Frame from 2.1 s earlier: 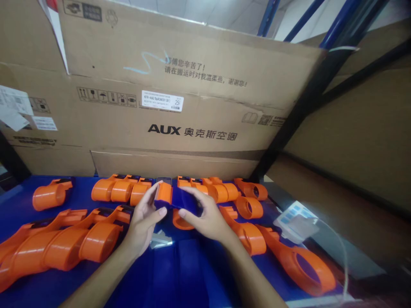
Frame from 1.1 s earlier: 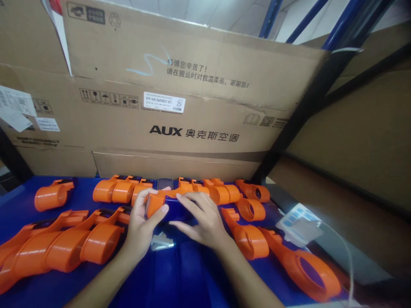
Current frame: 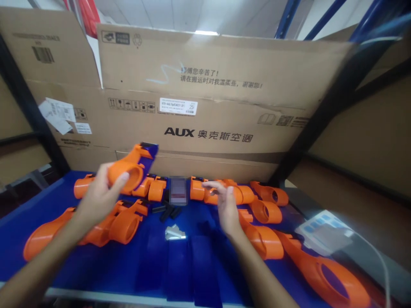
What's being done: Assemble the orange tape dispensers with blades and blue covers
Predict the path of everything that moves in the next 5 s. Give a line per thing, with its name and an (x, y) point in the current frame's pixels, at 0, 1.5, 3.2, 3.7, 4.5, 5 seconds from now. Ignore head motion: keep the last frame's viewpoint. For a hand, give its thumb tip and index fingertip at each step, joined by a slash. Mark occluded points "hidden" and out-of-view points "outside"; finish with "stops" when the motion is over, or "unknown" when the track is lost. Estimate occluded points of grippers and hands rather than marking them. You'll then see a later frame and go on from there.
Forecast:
orange tape dispenser: (128, 171) (110, 187) stops
orange tape dispenser: hidden (78, 223) (166, 213) (167, 215) (169, 218) (175, 223)
silver metal blade: hidden hidden hidden (182, 234) (191, 197) (197, 189)
left hand: (126, 173)/(121, 165) (73, 229)/(94, 204) (164, 185)/(166, 190) unknown
right hand: (230, 186)/(204, 185) (229, 188)/(202, 192) (182, 230)/(183, 232) (187, 223)/(183, 225) (196, 194)/(194, 198) (203, 189)/(200, 192)

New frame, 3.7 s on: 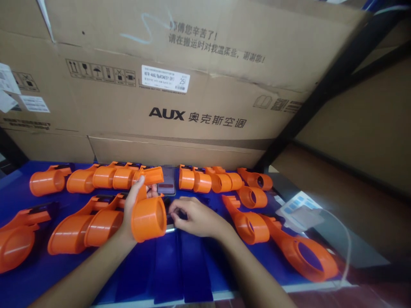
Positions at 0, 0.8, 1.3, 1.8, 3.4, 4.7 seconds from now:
orange tape dispenser: (152, 212) (155, 215) (162, 223) (164, 220) hidden (165, 229)
silver metal blade: (170, 228) (180, 188) (187, 179) (181, 178) hidden (173, 184)
right hand: (176, 215)/(171, 218) (186, 185)/(184, 189) (194, 179)/(190, 182) (190, 181)/(184, 184) (178, 205)/(177, 207) (187, 191)/(181, 182)

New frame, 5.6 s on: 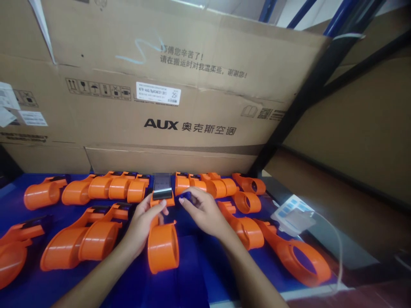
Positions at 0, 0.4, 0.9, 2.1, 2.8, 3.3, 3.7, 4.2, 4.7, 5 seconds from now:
orange tape dispenser: (162, 239) (163, 238) (165, 238) (165, 239) (163, 242) (166, 253) (162, 253) (152, 243) (155, 245) (170, 260)
small blue side cap: (186, 197) (186, 195) (185, 197) (176, 205) (174, 203) (172, 202) (170, 204) (151, 195) (152, 196) (167, 206)
left hand: (166, 201)/(165, 201) (166, 199)/(164, 199) (166, 200)/(165, 199) (167, 201)/(165, 200) (168, 201)/(166, 197) (175, 209)/(178, 196) (173, 205)/(176, 196) (148, 190)/(167, 189) (152, 193)/(168, 187) (165, 204)/(178, 197)
right hand: (182, 198)/(184, 204) (183, 195)/(177, 185) (186, 196)/(177, 182) (178, 205)/(181, 212) (185, 198)/(184, 199) (176, 200)/(177, 195) (176, 198)/(178, 197) (183, 250)/(184, 235) (184, 221)/(184, 223) (185, 193)/(187, 198)

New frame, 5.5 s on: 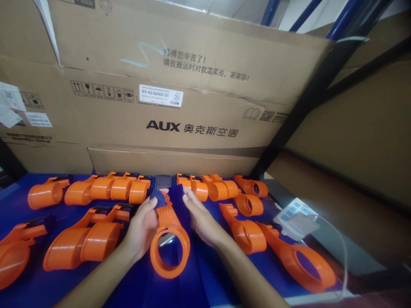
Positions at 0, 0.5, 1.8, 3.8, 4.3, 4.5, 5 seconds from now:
orange tape dispenser: (170, 241) (183, 217) (164, 200) (58, 176) (65, 186) (63, 190) (60, 196)
translucent blue cover: (179, 201) (181, 195) (176, 207) (77, 170) hidden hidden hidden
left hand: (156, 196)/(165, 186) (164, 203)/(160, 187) (165, 204)/(156, 191) (73, 171)/(45, 166) (78, 181)/(58, 182) (76, 180)/(58, 183) (179, 212)/(180, 200)
right hand: (184, 193)/(175, 188) (186, 200)/(183, 188) (175, 219)/(173, 193) (215, 192)/(184, 195) (217, 193)/(184, 198) (226, 184)/(200, 185) (215, 192)/(218, 187)

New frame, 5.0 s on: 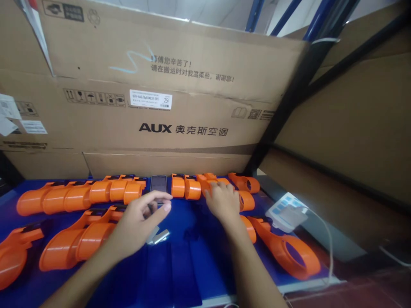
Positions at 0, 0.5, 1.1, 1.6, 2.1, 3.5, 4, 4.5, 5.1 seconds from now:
orange tape dispenser: (207, 183) (207, 183) (164, 194) (142, 211) (150, 227) (154, 231) (160, 233) (158, 226) (133, 210)
silver metal blade: hidden hidden hidden (161, 237) (175, 194) (180, 188) (176, 189) (167, 185) (139, 173)
left hand: (170, 208)/(171, 197) (159, 195)/(162, 195) (152, 188)/(155, 178) (140, 184)/(154, 198) (150, 191)/(154, 197) (155, 193)/(161, 199) (160, 193)/(164, 194) (156, 192)/(162, 192) (129, 179)/(144, 191)
right hand: (209, 189)/(211, 184) (210, 184)/(214, 182) (165, 218)/(176, 214) (173, 232)/(167, 230) (178, 197)/(177, 200) (183, 190)/(186, 194) (179, 192)/(180, 195) (177, 194)/(171, 190) (164, 215)/(149, 203)

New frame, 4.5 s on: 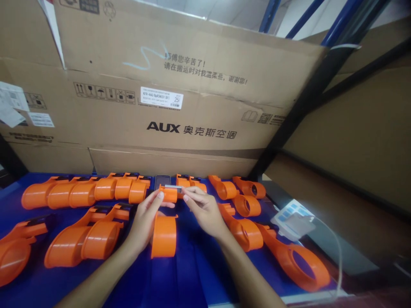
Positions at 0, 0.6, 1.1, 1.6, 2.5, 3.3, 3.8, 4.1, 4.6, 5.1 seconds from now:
orange tape dispenser: (164, 228) (138, 211) (141, 212) (163, 229) (167, 237) (166, 236) stops
silver metal blade: (173, 187) (145, 173) (148, 175) (164, 185) (169, 191) (168, 191) (169, 190) (166, 188) stops
black plastic blade holder: hidden hidden (161, 214) (185, 190) (173, 196) (168, 195) (169, 195) (166, 193) stops
small blue side cap: hidden hidden hidden hidden hidden hidden hidden (185, 213) (176, 217) (185, 194)
left hand: (163, 193)/(167, 193) (135, 178)/(150, 191) (138, 179)/(150, 193) (163, 195)/(162, 191) (169, 205)/(169, 196) (171, 204)/(169, 200) (171, 203)/(168, 199) (168, 201)/(165, 197) (169, 200)/(166, 196) (169, 197)/(167, 195)
right hand: (184, 197)/(178, 192) (169, 216)/(154, 204) (166, 223)/(158, 216) (187, 196)/(186, 189) (180, 200)/(176, 191) (201, 204)/(203, 212) (181, 218)/(182, 218) (183, 216)/(180, 213) (172, 225)/(174, 214) (184, 197)/(180, 192)

